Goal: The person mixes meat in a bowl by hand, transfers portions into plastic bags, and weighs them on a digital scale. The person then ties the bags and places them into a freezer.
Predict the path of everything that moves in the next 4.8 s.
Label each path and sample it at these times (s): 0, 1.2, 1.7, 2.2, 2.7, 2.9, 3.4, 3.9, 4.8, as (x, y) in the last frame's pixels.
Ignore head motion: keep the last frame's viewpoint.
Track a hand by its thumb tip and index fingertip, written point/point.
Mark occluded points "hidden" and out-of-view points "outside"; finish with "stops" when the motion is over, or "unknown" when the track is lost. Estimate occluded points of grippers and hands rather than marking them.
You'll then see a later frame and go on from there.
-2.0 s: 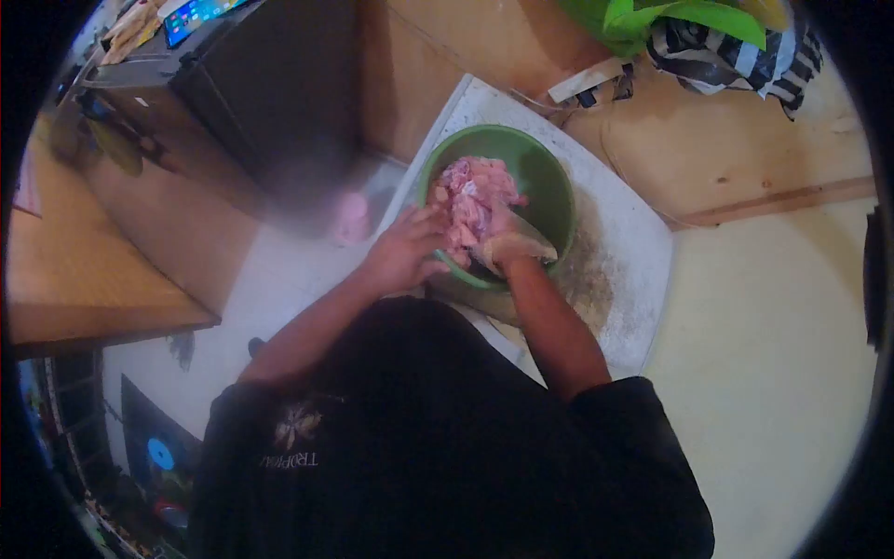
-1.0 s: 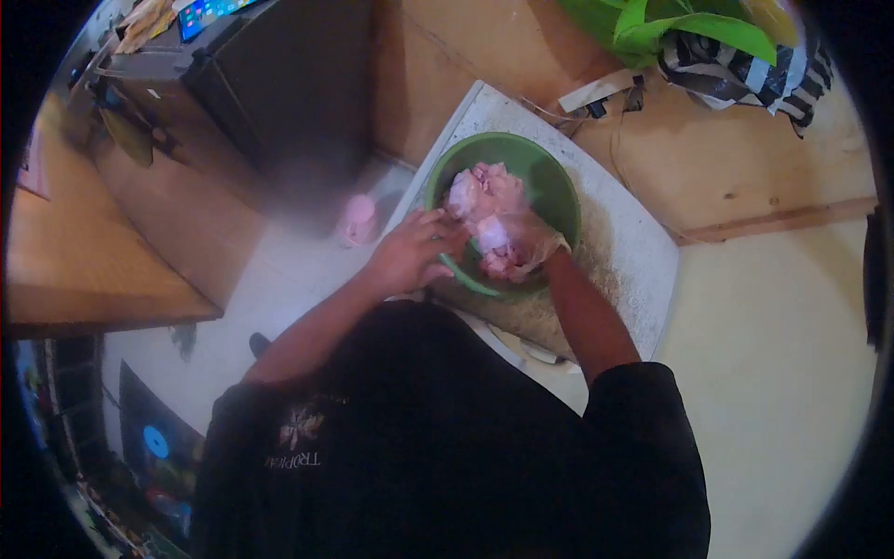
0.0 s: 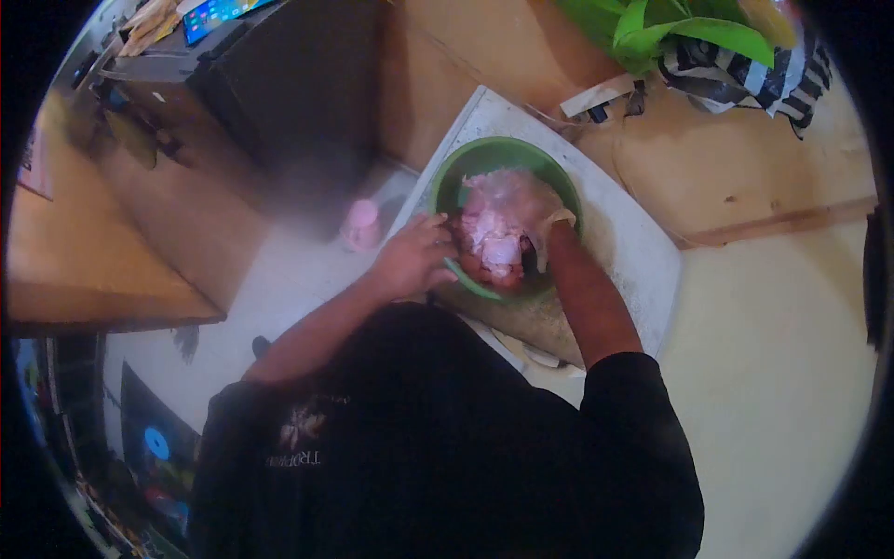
pile of raw meat pieces: (492, 235) (482, 205) (499, 211) (498, 218) (485, 230) (478, 231) (480, 216) (478, 232) (483, 213)
left hand: (451, 275)/(452, 252) (449, 263)/(452, 238) (432, 202)/(428, 192) (436, 181)/(431, 171) (434, 178)/(433, 170) (437, 171)/(444, 167) (436, 169)/(439, 164) (436, 202)/(431, 185) (433, 203)/(431, 189)
right hand: (496, 200)/(492, 181) (501, 212)/(501, 202) (468, 238)/(474, 223) (462, 218)/(467, 202) (488, 220)/(484, 218) (479, 192)/(474, 192) (458, 245)/(463, 238) (491, 215)/(486, 199) (443, 226)/(443, 200)

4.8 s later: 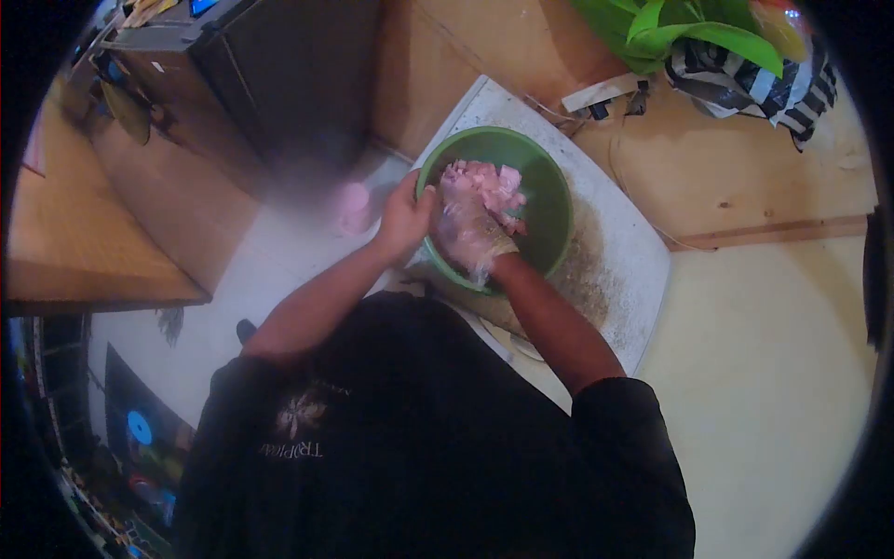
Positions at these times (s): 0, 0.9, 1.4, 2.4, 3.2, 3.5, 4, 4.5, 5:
right hand: (440, 210)/(441, 185) (466, 233)/(462, 207) (451, 233)/(443, 209) (474, 211)/(469, 200) (466, 206)/(464, 195) (468, 239)/(465, 231) (462, 177)/(453, 173) (489, 206)/(484, 195) (452, 228)/(451, 211)

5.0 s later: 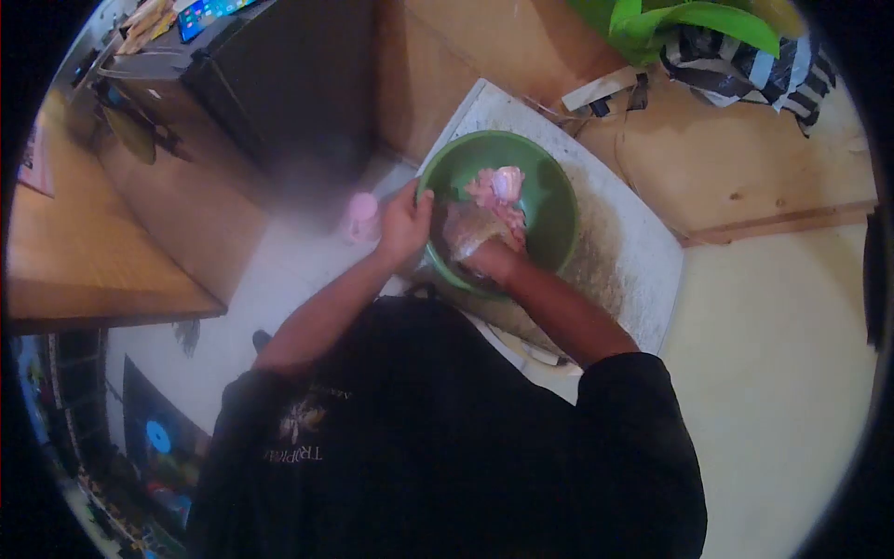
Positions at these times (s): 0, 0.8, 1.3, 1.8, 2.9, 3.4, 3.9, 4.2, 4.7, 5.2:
pile of raw meat pieces: (487, 210) (470, 216) (477, 205) (478, 211) (469, 213) (472, 203) (481, 207) (473, 206) (479, 219) (478, 230)
right hand: (453, 236)/(452, 219) (473, 220)/(471, 211) (454, 221)/(450, 200) (472, 236)/(470, 220) (475, 209)/(471, 198) (449, 218)/(451, 194) (473, 257)/(476, 241) (464, 224)/(471, 210) (451, 217)/(456, 199) (503, 228)/(501, 218)

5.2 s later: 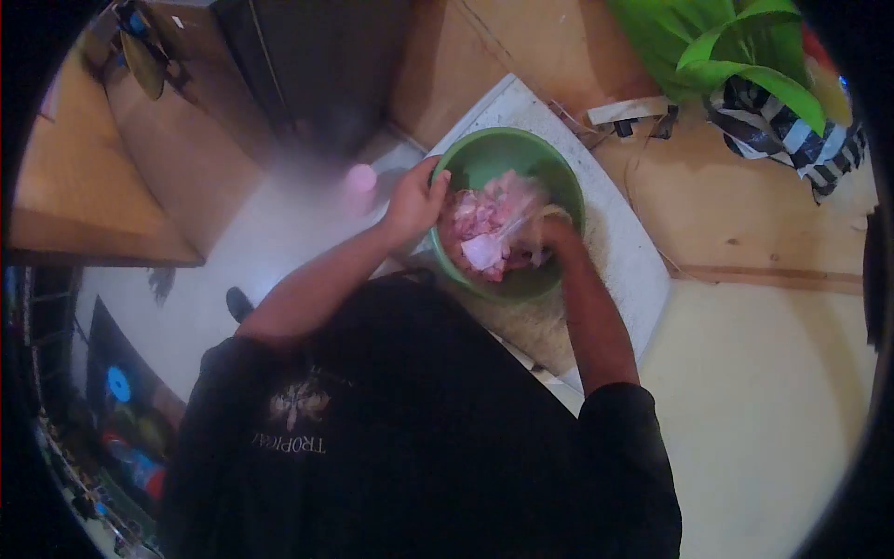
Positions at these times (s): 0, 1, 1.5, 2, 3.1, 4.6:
pile of raw meat pieces: (483, 226) (487, 209) (477, 195) (485, 220) (495, 216) (495, 229)
left hand: (445, 171)/(444, 159) (447, 171)/(449, 160) (446, 172)/(447, 158) (446, 171)/(446, 160) (448, 174)/(445, 158) (479, 244)/(498, 228)
right hand: (509, 229)/(508, 219) (479, 264)/(478, 258) (480, 168)/(486, 152) (494, 206)/(496, 192) (468, 242)/(466, 227) (504, 200)/(507, 184)

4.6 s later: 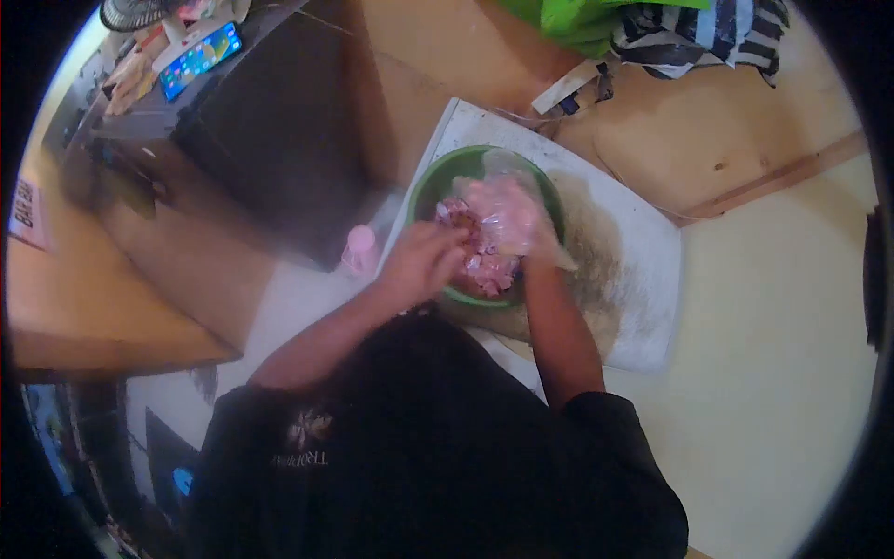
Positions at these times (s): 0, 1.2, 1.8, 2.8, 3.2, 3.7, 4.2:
pile of raw meat pieces: (479, 242) (470, 244) (463, 234) (476, 223) (461, 224) (466, 245) (484, 254)
left hand: (457, 259)/(468, 239) (419, 236)/(400, 199) (418, 236)/(402, 199) (418, 234)/(402, 198) (418, 236)/(402, 198) (418, 231)/(404, 195) (424, 193)/(421, 161)
right hand: (478, 213)/(475, 198) (486, 254)/(477, 239) (471, 216)/(468, 196) (470, 275)/(467, 271) (484, 197)/(478, 196) (445, 210)/(437, 205) (492, 237)/(481, 218)

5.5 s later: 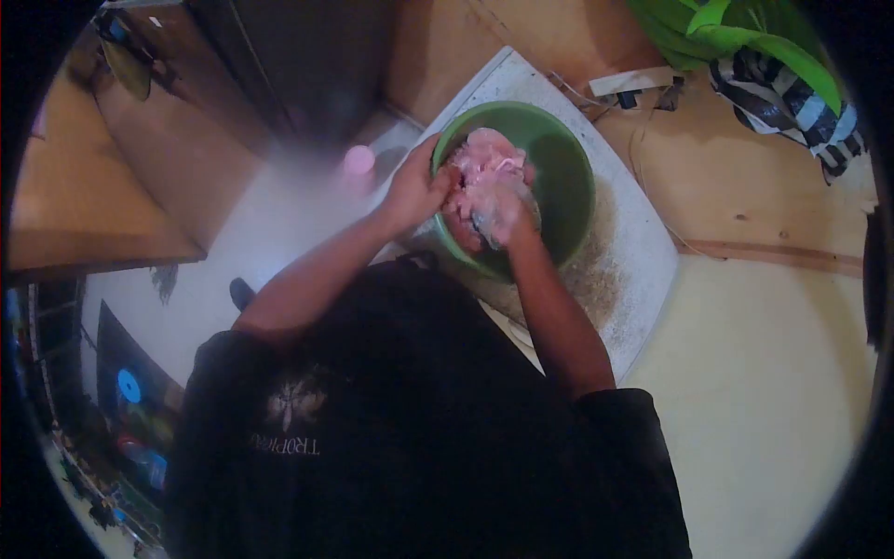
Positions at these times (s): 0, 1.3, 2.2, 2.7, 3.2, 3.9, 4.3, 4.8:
pile of raw meat pieces: (483, 183) (485, 171) (495, 179) (489, 179) (489, 201) (491, 202) (492, 205) (478, 197)
right hand: (491, 175)/(480, 169) (484, 160)/(474, 155) (465, 237)/(470, 228) (511, 138)/(515, 135) (494, 178)/(493, 164) (526, 188)/(525, 186) (504, 174)/(489, 172) (501, 167)/(500, 171)

